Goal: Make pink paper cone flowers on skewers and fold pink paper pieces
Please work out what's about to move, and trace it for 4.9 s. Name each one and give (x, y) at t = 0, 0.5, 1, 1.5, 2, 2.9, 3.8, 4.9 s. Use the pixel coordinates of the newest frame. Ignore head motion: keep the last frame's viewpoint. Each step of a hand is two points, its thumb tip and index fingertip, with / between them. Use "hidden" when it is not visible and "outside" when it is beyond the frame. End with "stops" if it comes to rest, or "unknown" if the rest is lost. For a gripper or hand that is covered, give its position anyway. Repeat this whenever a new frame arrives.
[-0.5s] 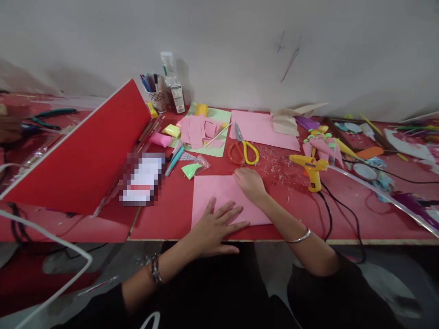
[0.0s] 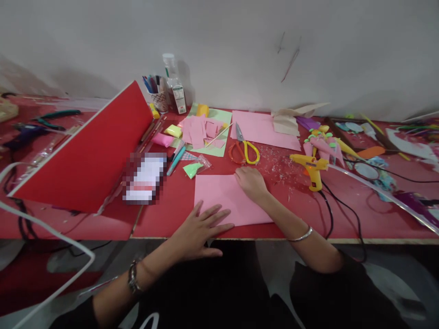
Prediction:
pink paper sheet: (230, 199) (231, 198) (230, 200) (229, 201) (233, 200) (222, 226) (213, 221) (216, 233)
left hand: (222, 255)/(233, 226) (222, 257)/(234, 225) (202, 252)/(214, 225) (193, 238)/(200, 228) (213, 231)/(204, 237) (194, 220)/(187, 231) (161, 219)/(162, 224) (217, 204)/(211, 215)
right hand: (237, 175)/(236, 176) (240, 248)/(232, 223) (263, 244)/(255, 222) (258, 232)/(252, 218) (216, 234)/(210, 233) (251, 207)/(247, 216) (313, 189)/(303, 194) (226, 209)/(231, 214)

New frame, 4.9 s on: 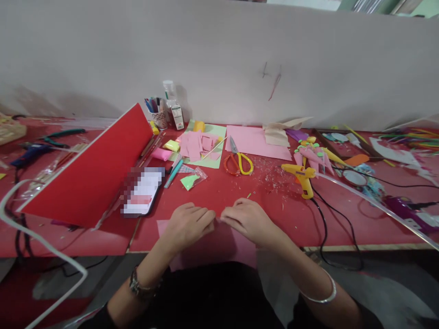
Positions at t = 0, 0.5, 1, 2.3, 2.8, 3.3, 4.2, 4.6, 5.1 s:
pink paper sheet: (211, 244) (235, 228) (226, 238) (211, 240) (211, 242) (222, 241) (217, 205) (214, 210) (219, 203)
left hand: (211, 214)/(206, 225) (171, 204)/(170, 214) (201, 216)/(193, 224) (190, 215)/(181, 224) (204, 209)/(202, 212) (206, 203)/(200, 214) (199, 204)/(202, 205) (217, 212)/(220, 200) (228, 234)/(219, 207)
right hand: (219, 218)/(225, 224) (251, 204)/(252, 212) (239, 204)/(239, 209) (226, 208)/(226, 206) (216, 216)/(221, 217) (222, 211)/(233, 221) (240, 188)/(240, 192) (207, 230)/(215, 207) (206, 247)/(212, 208)

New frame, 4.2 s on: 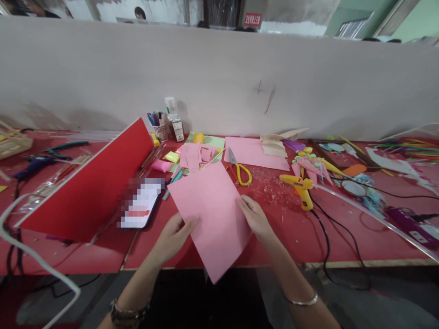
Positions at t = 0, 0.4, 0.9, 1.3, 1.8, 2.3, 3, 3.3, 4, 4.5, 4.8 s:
pink paper sheet: (214, 218) (210, 224) (215, 216) (219, 219) (218, 217) (222, 230) (220, 229) (219, 231) (218, 237) (191, 235) (191, 235)
left hand: (196, 217)/(200, 218) (213, 226)/(216, 213) (223, 250)/(215, 221) (220, 231)/(215, 213) (166, 201)/(165, 216) (201, 221)/(215, 210) (210, 202)/(216, 193) unknown
right hand: (238, 199)/(238, 203) (203, 245)/(212, 221) (201, 264)/(209, 222) (216, 239)/(211, 227) (264, 199)/(260, 209) (264, 208)/(264, 218) (262, 218)/(262, 227) (265, 220)/(266, 230) (267, 230)/(264, 233) (270, 235)/(272, 229) (270, 246)/(274, 230)

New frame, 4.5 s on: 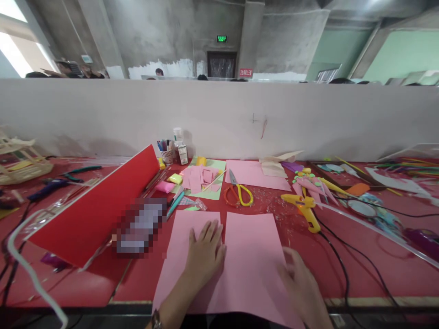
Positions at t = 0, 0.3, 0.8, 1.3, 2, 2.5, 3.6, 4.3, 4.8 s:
pink paper sheet: (191, 261) (190, 261) (193, 252) (189, 247) (190, 247) (189, 247) hidden (221, 209) (222, 209)
pink paper half sheet: (255, 263) (257, 264) (261, 252) (255, 252) (268, 225) (238, 159) (242, 176) stops
left hand: (221, 244)/(223, 227) (226, 247)/(222, 226) (222, 247)/(222, 225) (220, 263)/(222, 242) (221, 268)/(223, 241) (223, 271)/(222, 242) unknown
right hand: (277, 260)/(279, 255) (279, 275)/(282, 257) (281, 271)/(279, 254) (278, 281)/(274, 261) (286, 252)/(279, 242) (237, 178)/(236, 175) (217, 236)/(208, 207) (224, 216)/(224, 204) (221, 212)/(227, 200)

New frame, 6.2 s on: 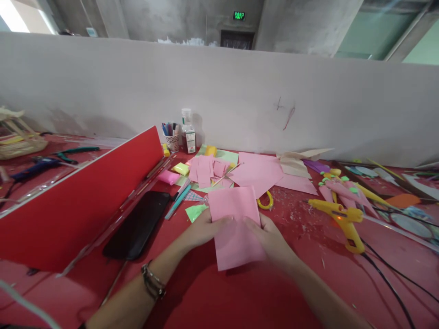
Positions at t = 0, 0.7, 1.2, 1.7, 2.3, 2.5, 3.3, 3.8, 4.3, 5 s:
pink paper sheet: (236, 227) (235, 226) (237, 222) (247, 214) (246, 223) (244, 232) (242, 234) (243, 241) (240, 241) (244, 232)
left hand: (233, 217)/(234, 215) (231, 218)/(233, 208) (232, 217)/(234, 216) (245, 244)/(239, 247) (240, 247)/(238, 248) (238, 244)/(243, 236) (242, 228)/(244, 227) (242, 229)/(243, 234) (240, 225)/(240, 230) (247, 242)/(240, 254)
right hand: (240, 218)/(235, 216) (239, 224)/(237, 211) (242, 224)/(240, 208) (250, 224)/(249, 213) (257, 209)/(251, 208) (252, 212)/(248, 211) (253, 211)/(245, 210) (260, 205)/(253, 215) (262, 203)/(262, 222) (267, 199)/(263, 219)

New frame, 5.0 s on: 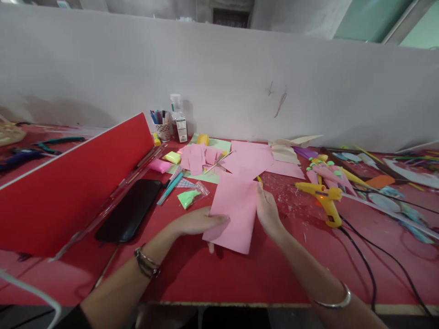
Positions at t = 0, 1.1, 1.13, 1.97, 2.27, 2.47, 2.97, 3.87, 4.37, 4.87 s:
pink paper sheet: (233, 212) (230, 196) (230, 196) (210, 246) (220, 258) (224, 263) (249, 265) (246, 250) (230, 273) (236, 264)
left hand: (235, 220)/(229, 232) (228, 208)/(218, 222) (228, 209)/(218, 223) (221, 206)/(232, 194) (220, 217)/(212, 223) (222, 217)/(216, 225) (207, 211)/(205, 218) (226, 227)/(218, 242) (212, 235)/(193, 252) (221, 233)/(205, 249)
right hand: (254, 181)/(251, 200) (247, 186)/(244, 204) (247, 186)/(243, 203) (214, 218)/(227, 235) (220, 226)/(222, 235) (225, 229)/(241, 242) (245, 234)/(269, 243) (236, 223)/(238, 230) (261, 228)/(265, 236) (247, 232)/(242, 225)

